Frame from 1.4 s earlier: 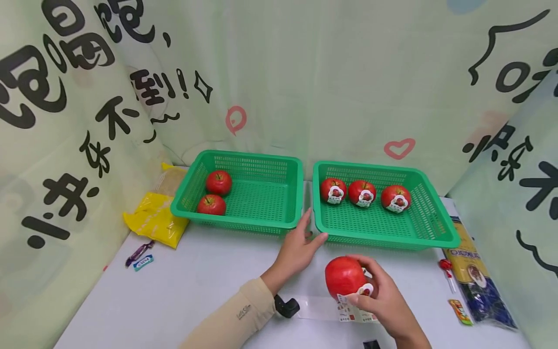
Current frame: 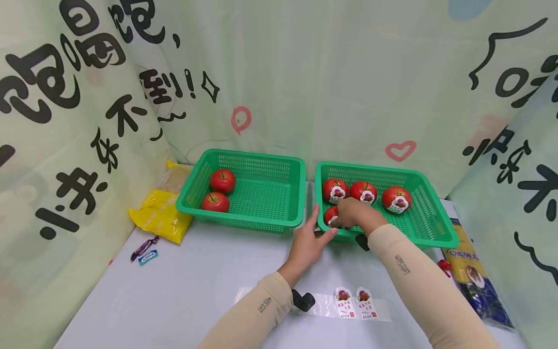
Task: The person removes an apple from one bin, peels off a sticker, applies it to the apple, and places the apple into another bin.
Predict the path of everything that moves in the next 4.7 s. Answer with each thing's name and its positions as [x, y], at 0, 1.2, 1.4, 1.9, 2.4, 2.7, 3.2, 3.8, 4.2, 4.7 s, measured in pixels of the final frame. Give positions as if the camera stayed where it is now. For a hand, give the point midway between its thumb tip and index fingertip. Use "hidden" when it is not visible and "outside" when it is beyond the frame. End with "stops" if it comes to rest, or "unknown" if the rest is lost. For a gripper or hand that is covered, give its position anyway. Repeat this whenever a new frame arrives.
red apple: [215, 203] [215, 203] [215, 203] [215, 203] [222, 205] [226, 206] [266, 198] [313, 253] [308, 259] [304, 261]
left hand: [333, 214] [204, 209] stops
right hand: [342, 224] [316, 276] [302, 270] [234, 206] [217, 208] [232, 208] [268, 198] [317, 250] [314, 255] [310, 257]

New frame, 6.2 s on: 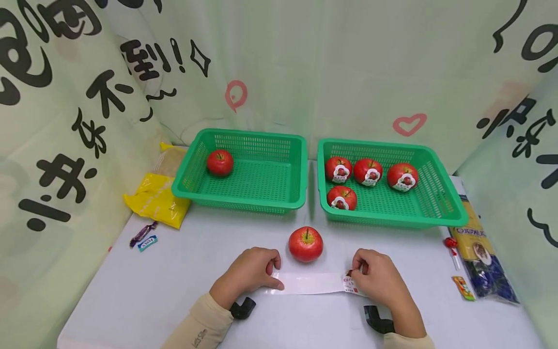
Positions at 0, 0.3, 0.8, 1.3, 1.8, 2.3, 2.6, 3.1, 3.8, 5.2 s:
white apple-print sticker: [350, 282] [358, 278] [350, 267] [346, 266] [339, 269] [338, 267] [341, 266] [324, 269] [313, 254] [309, 261]
left hand: [287, 276] [287, 277] [286, 278] [295, 253] [314, 247] [318, 245] [314, 241] [304, 232] [308, 236] [315, 248]
right hand: [361, 268] [371, 259] [367, 255] [360, 256] [351, 255] [352, 259] [354, 259] [331, 255] [318, 244] [316, 241]

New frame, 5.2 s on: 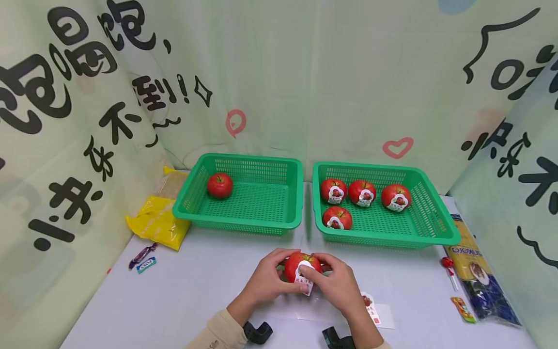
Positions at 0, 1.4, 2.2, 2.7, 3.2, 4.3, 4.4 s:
red apple: [302, 269] [304, 272] [304, 271] [310, 271] hidden [369, 218] [368, 221]
white apple-print sticker: [304, 277] [307, 277] [309, 274] [321, 277] hidden hidden [366, 226]
left hand: [311, 265] [314, 272] [313, 269] [314, 262] [333, 218] stops

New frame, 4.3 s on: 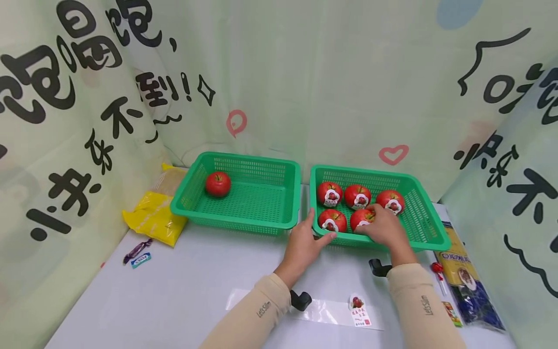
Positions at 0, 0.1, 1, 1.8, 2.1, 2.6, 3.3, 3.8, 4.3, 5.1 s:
red apple: [218, 184] [218, 184] [218, 184] [218, 184] [218, 184] [216, 186] [248, 190] [296, 260] [301, 271] [300, 272]
right hand: [367, 218] [367, 220] [365, 210] [246, 186] [225, 182] [223, 187] [253, 188] [298, 253] [305, 268] [305, 264]

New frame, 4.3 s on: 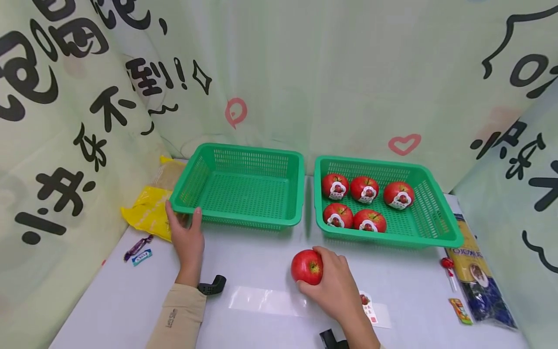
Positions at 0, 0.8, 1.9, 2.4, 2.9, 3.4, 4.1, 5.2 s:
red apple: [307, 268] [306, 268] [306, 268] [306, 268] [306, 268] [306, 268] [306, 269] [291, 258]
white apple-print sticker: [368, 307] [368, 307] [368, 307] [365, 311] [366, 312] [378, 301] [378, 285] [310, 279]
left hand: [192, 203] [192, 203] [274, 261] [280, 289] [280, 290] [278, 289] [309, 266] [302, 247]
right hand: [312, 264] [311, 260] [367, 286] [363, 292] [367, 296] [396, 285] [396, 273] [311, 266]

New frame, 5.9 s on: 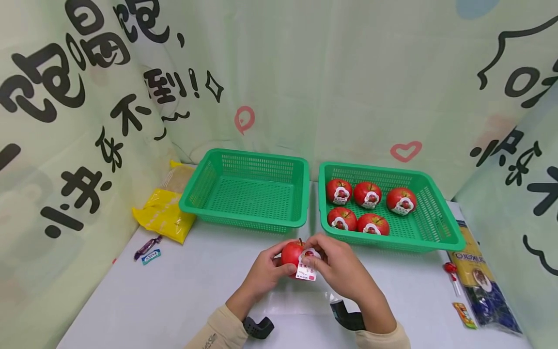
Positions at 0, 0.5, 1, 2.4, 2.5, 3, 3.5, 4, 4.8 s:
red apple: [297, 258] [296, 256] [300, 255] [301, 263] [300, 262] [302, 259] [303, 261] [305, 262] [397, 267]
white apple-print sticker: [308, 266] [305, 260] [304, 264] [303, 270] [302, 269] [305, 265] [304, 265] [308, 266] [403, 283]
left hand: [307, 250] [305, 246] [304, 249] [311, 262] [312, 262] [310, 258] [310, 260] [313, 262] [337, 217]
right hand: [309, 255] [310, 250] [314, 243] [309, 254] [310, 253] [313, 252] [310, 256] [311, 257] [401, 253]

